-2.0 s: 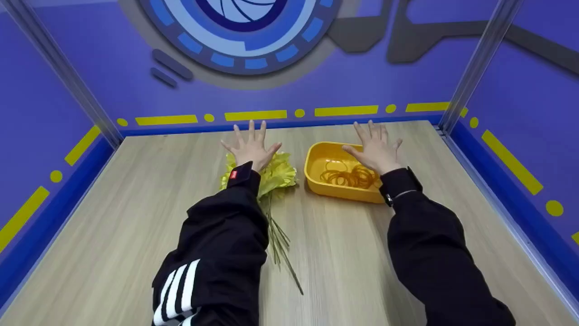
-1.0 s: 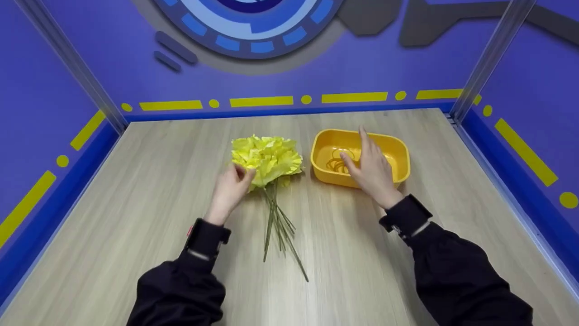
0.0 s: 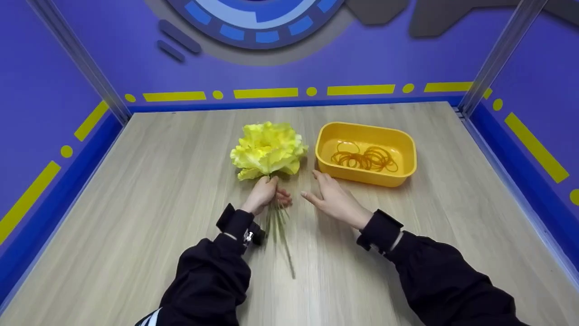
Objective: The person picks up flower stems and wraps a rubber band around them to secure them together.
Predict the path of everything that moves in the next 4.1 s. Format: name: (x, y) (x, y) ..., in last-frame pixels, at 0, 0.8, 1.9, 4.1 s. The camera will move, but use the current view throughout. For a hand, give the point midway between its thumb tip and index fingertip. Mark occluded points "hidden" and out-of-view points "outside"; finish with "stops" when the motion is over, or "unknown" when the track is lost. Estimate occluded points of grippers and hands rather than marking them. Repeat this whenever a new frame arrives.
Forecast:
bunch of yellow flowers: (271, 168) (262, 147) (252, 144) (256, 153)
left hand: (285, 185) (296, 158) (271, 151) (279, 156)
right hand: (311, 184) (298, 197) (319, 187) (355, 157)

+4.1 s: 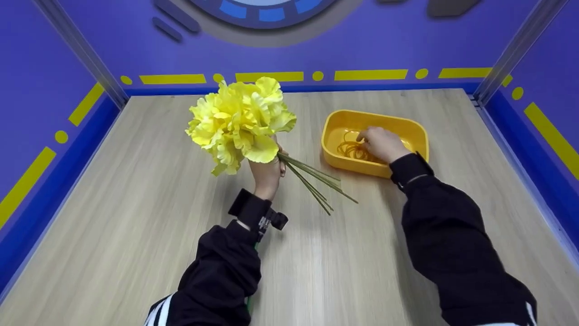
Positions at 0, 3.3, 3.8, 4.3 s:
bunch of yellow flowers: (259, 143) hidden hidden (280, 154)
orange rubber band: (359, 140) (325, 162) (323, 162) (334, 164)
right hand: (363, 148) (329, 164) (329, 167) (337, 156)

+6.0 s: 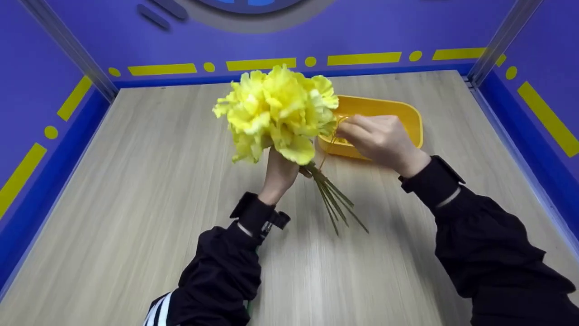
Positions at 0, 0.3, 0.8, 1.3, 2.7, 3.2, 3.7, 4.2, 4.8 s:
bunch of yellow flowers: (289, 140) (276, 135) (262, 134) (279, 135) (271, 137) (294, 135) (287, 137) (282, 137) (275, 142)
orange rubber band: (331, 143) (329, 144) (313, 156) (317, 162) (319, 164) (315, 177) (300, 173) stops
left hand: (309, 147) (303, 138) (294, 132) (304, 148) (304, 146) (310, 150) (300, 145) (295, 144) (287, 145)
right hand: (338, 135) (347, 132) (317, 174) (331, 150) (325, 183) (334, 178) (335, 212) (337, 211) (334, 203)

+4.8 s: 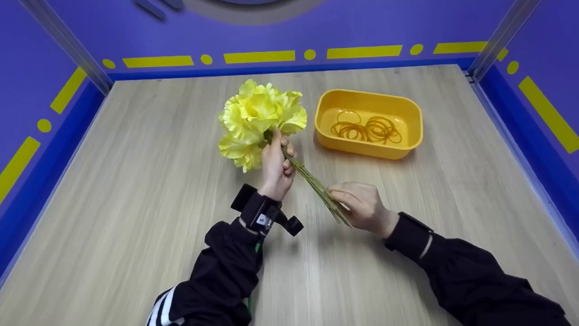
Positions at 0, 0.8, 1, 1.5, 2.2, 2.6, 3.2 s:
bunch of yellow flowers: (273, 137) (296, 135) (295, 132) (297, 126) (300, 118) (299, 108) hidden
orange rubber band: (299, 167) (314, 180) (314, 179) (316, 178) (319, 171) (306, 161) hidden
left hand: (285, 140) (311, 146) (311, 144) (317, 147) (322, 147) (313, 144) unknown
right hand: (332, 199) (322, 185) (322, 185) (323, 180) (319, 175) (317, 166) unknown

